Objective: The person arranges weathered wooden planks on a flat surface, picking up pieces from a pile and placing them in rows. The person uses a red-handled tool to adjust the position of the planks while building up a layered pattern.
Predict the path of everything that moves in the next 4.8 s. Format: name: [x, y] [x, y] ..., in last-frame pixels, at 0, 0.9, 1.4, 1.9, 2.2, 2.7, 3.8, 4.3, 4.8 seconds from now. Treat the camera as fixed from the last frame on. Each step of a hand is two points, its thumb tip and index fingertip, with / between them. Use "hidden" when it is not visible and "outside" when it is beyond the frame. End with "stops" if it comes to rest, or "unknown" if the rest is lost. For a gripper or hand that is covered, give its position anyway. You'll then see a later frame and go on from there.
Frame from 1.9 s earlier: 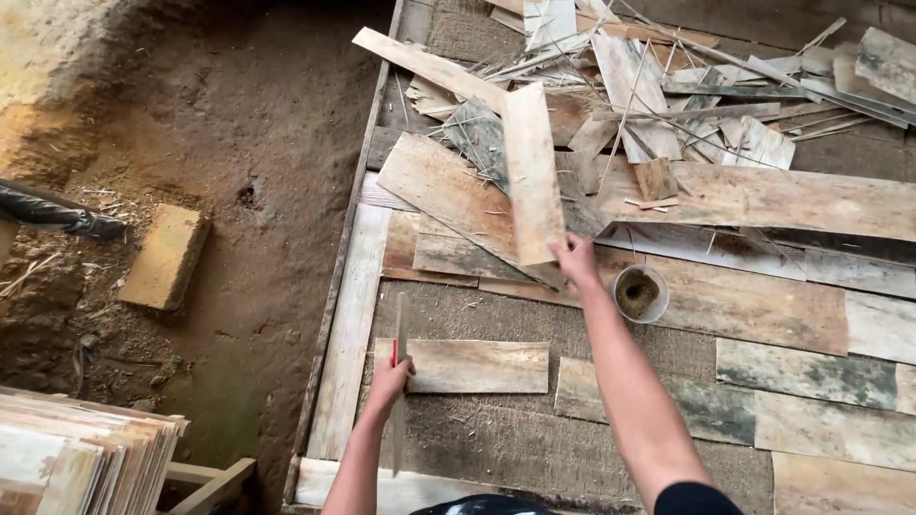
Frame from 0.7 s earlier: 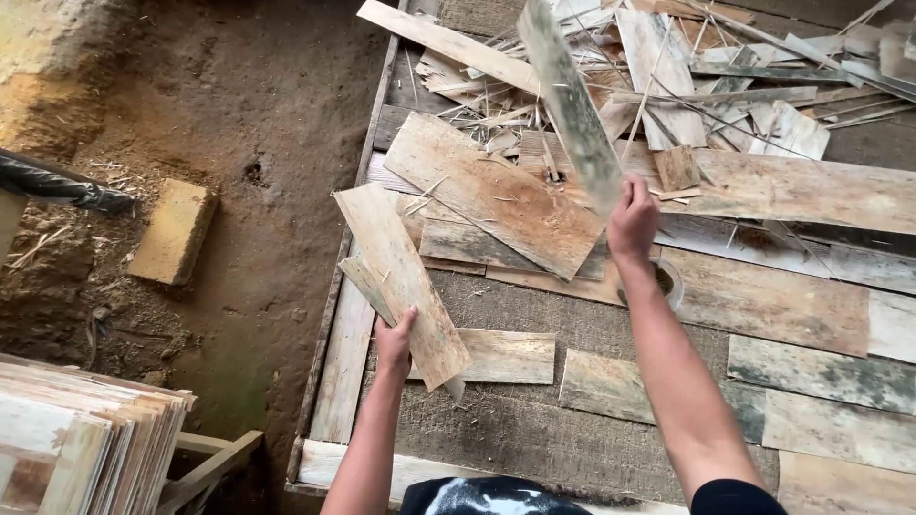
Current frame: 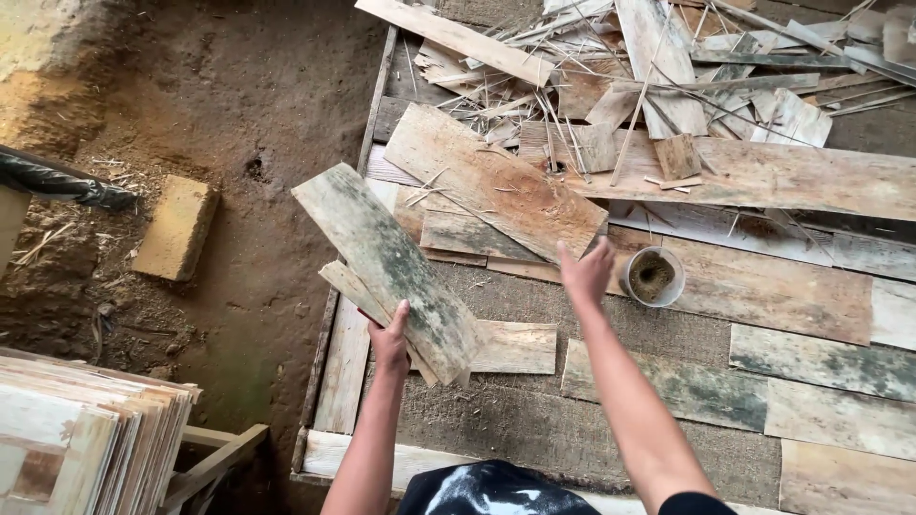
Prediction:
green-stained wooden plank: [389, 269] [385, 280] [375, 289] [373, 297] [371, 296] [364, 323] [393, 434] [475, 454] [518, 462]
wide orange-brown plank: [495, 183] [571, 84] [620, 140] stops
two-tone grey and tan planks: [475, 233] [475, 233] [475, 233] [486, 232] [496, 176] [558, 135] stops
pale cream wooden plank: [494, 346] [494, 346] [494, 346] [494, 346] [494, 346] [494, 346] [532, 419] [619, 372] [635, 335]
red-handled knife with thin wooden strip: [364, 306] [360, 314] [353, 320] [355, 327] [355, 326] [339, 343] [351, 418] [417, 437] [450, 456]
left hand: [401, 312]/[388, 311] [395, 317]/[381, 314] [391, 317]/[377, 316] [388, 333]/[374, 330] [390, 331]/[376, 328] [379, 339]/[362, 336] [394, 415]/[376, 407] [454, 430]/[434, 422] [485, 445]/[469, 441]
right hand: [558, 243]/[600, 236] [624, 186]/[622, 203] [556, 251]/[598, 245] [571, 255]/[573, 253] [589, 216]/[593, 217] [531, 375]/[539, 313] [617, 432]/[622, 418] [709, 395]/[715, 385] [725, 351]/[731, 343]

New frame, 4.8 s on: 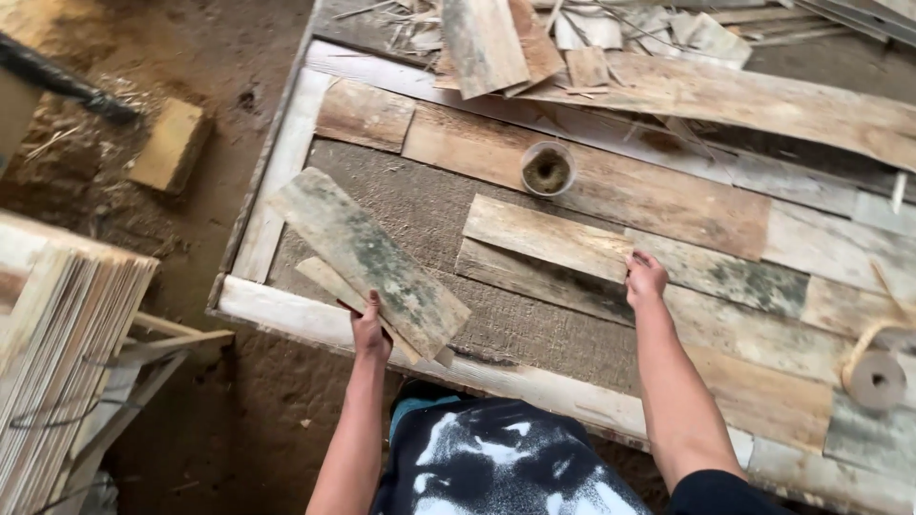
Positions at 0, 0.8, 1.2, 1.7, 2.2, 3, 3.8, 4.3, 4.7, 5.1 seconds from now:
tan wooden plank: hidden hidden [425, 267] [336, 304] [269, 317] [305, 234] [479, 213] [484, 206] [481, 206] [426, 205]
green-stained wooden plank: [369, 262] [447, 256] [502, 233] [448, 250] [403, 244] [429, 212] [542, 335] [531, 287] [583, 233] [569, 210]
pale cream wooden plank: [548, 237] [548, 233] [548, 233] [548, 233] [548, 233] [548, 233] [548, 233] [548, 233] [527, 228] [504, 222]
red-handled knife with thin wooden strip: [343, 295] [416, 284] [394, 298] [304, 337] [239, 350] [267, 241] [447, 216] [453, 210] [447, 203] [386, 203]
clear plastic cup: [547, 169] [547, 169] [547, 169] [547, 169] [547, 169] [547, 169] [547, 169] [562, 157] [676, 165] [674, 170]
left hand: [374, 287]/[367, 291] [448, 282]/[442, 281] [428, 290]/[421, 287] [348, 327]/[342, 326] [282, 342]/[278, 342] [302, 248]/[300, 246] [476, 227]/[463, 227] [479, 220]/[472, 219] [477, 215]/[468, 213] [434, 214]/[416, 217]
right hand: [626, 256]/[635, 250] [512, 328]/[516, 313] [580, 295]/[576, 285] [531, 261]/[531, 254] [488, 245]/[493, 238] [514, 257]/[520, 249] [608, 224]/[611, 230] [578, 178]/[578, 188] [676, 188]/[671, 199] [688, 191]/[676, 221]

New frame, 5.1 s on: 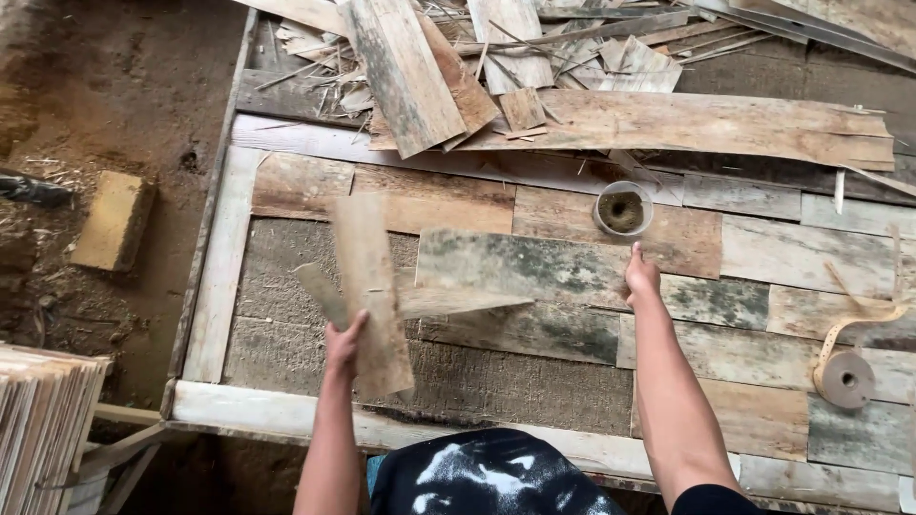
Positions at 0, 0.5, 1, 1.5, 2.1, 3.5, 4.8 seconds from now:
tan wooden plank: [372, 293] [219, 384] [254, 353] [342, 326] [263, 349] [76, 385] [91, 342]
green-stained wooden plank: [522, 267] [476, 270] [497, 268] [487, 271] [498, 283] [314, 313] [318, 304]
pale cream wooden plank: [455, 302] [320, 337] [351, 297] [444, 327] [362, 297] [161, 306] [191, 276]
red-handled knife with thin wooden strip: [329, 300] [183, 425] [228, 394] [307, 352] [243, 392] [61, 436] [72, 387]
left hand: [382, 305]/[364, 305] [238, 391]/[222, 396] [269, 372]/[272, 372] [350, 345]/[340, 346] [280, 370]/[281, 373] [92, 404]/[108, 403] [109, 366]/[120, 364]
right hand: [635, 241]/[630, 266] [572, 275]/[575, 264] [577, 287]/[586, 273] [573, 288]/[580, 277] [572, 292]/[574, 286] [370, 358]/[370, 297] [368, 346]/[367, 298]

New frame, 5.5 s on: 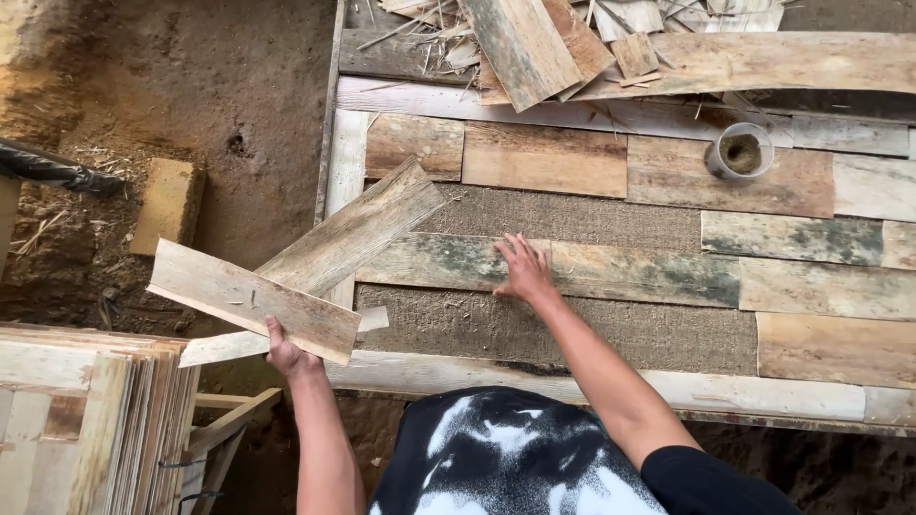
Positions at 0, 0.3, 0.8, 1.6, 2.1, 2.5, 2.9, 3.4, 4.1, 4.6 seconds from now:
tan wooden plank: [253, 300] [239, 310] [239, 313] [266, 287] [286, 286] [339, 289] [325, 336] [305, 398] [288, 353] [295, 339]
green-stained wooden plank: [447, 262] [446, 261] [447, 261] [453, 258] [470, 258] [545, 255] [530, 238] [456, 211] stops
pale cream wooden plank: [353, 232] [333, 234] [330, 234] [365, 220] [387, 224] [440, 241] [414, 260] [388, 312] [383, 285] [390, 277]
red-handled knife with thin wooden strip: [243, 345] [230, 354] [231, 356] [252, 330] [270, 329] [319, 330] [315, 379] [296, 442] [274, 396] [280, 381]
left hand: [270, 316]/[280, 317] [259, 321]/[268, 322] [257, 327]/[265, 329] [282, 305]/[291, 306] [299, 303]/[309, 307] [353, 308]/[357, 311] [342, 348]/[345, 353] [318, 405]/[330, 405] [302, 361]/[310, 368] [309, 349]/[317, 357]
right hand: [494, 296]/[493, 245] [512, 299]/[510, 239] [515, 290]/[523, 235] [532, 274]/[545, 270] [565, 264]/[566, 262] [636, 276]/[634, 276] [620, 249]/[617, 248] [547, 212]/[548, 209] [548, 221]/[552, 214] [546, 225]/[550, 219]

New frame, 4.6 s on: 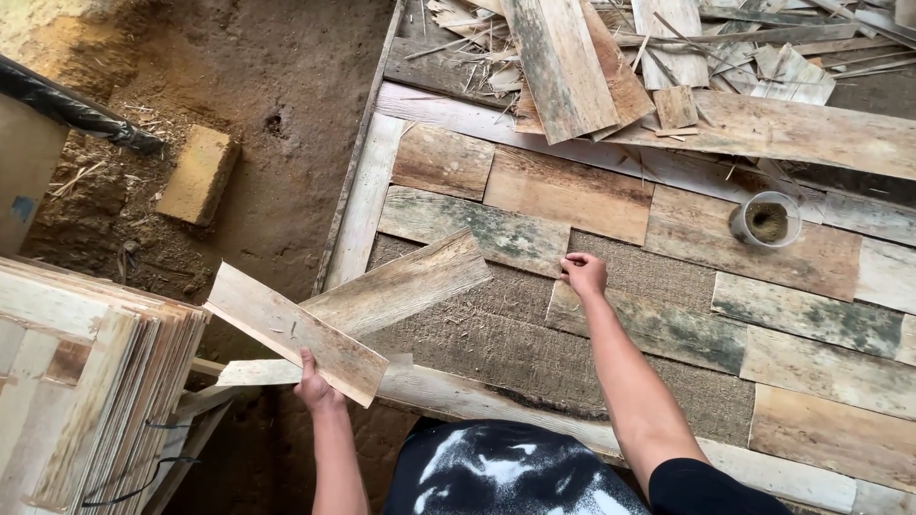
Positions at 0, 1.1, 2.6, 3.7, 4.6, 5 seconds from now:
tan wooden plank: [296, 333] [398, 280] [647, 282] [576, 277] [504, 290] [504, 290]
pale cream wooden plank: [398, 288] [496, 300] [528, 334] [528, 334] [513, 344] [504, 343]
red-handled knife with thin wooden strip: [275, 372] [364, 300] [515, 302] [492, 314] [451, 346] [415, 336]
left hand: [308, 345]/[314, 353] [402, 296]/[390, 295] [533, 306]/[530, 300] [508, 299]/[501, 300] [468, 347]/[462, 346] [435, 345]/[430, 337]
right hand: [560, 262]/[565, 257] [578, 302]/[586, 300] [717, 337]/[735, 305] [666, 308]/[672, 302] [560, 375]/[597, 352] [582, 353]/[602, 342]

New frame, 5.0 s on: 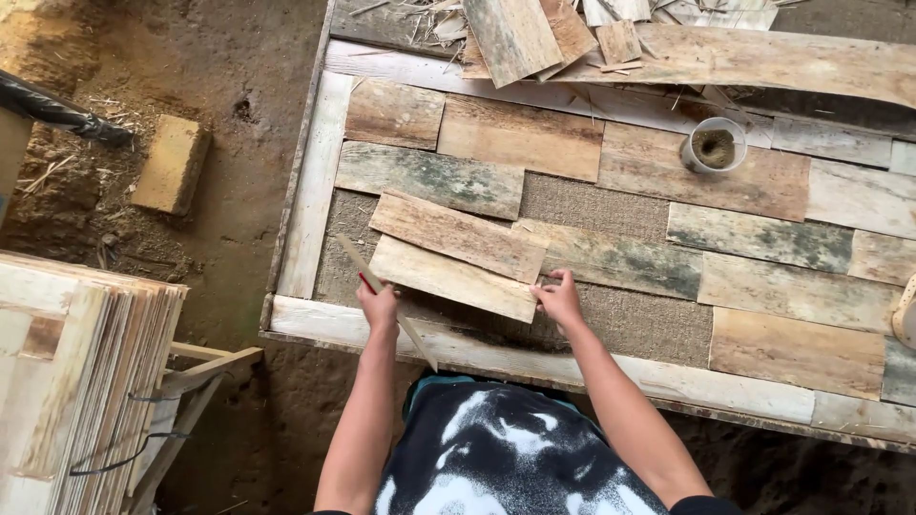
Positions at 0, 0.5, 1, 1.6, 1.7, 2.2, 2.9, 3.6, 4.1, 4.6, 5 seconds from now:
tan wooden plank: [458, 235] [458, 235] [458, 235] [458, 235] [458, 235] [458, 235] [458, 235] [458, 231] [428, 219] [413, 215] [414, 218]
pale cream wooden plank: [455, 279] [462, 270] [534, 241] [601, 209] stops
red-handled knife with thin wooden strip: [371, 282] [380, 263] [423, 256] [507, 206] [507, 208] [520, 207] [479, 216] [380, 243] [349, 221] [327, 218] [328, 220]
left hand: [391, 290]/[385, 282] [405, 276]/[392, 255] [436, 261]/[425, 243] [518, 218]/[512, 207] [521, 222]/[514, 215] [531, 217]/[522, 198] [495, 222]/[493, 215] [388, 253]/[380, 243] [361, 234]/[358, 228] [339, 231]/[338, 223] [340, 231]/[336, 225]
right hand: [534, 286]/[554, 275] [539, 303]/[539, 284] [613, 263]/[617, 262] [675, 221]/[686, 220] [670, 222]/[679, 219] [666, 231]/[671, 225] [667, 232]/[676, 223] [534, 262]/[543, 252] [508, 246]/[518, 232] [489, 242]/[503, 223] [491, 245]/[498, 228]

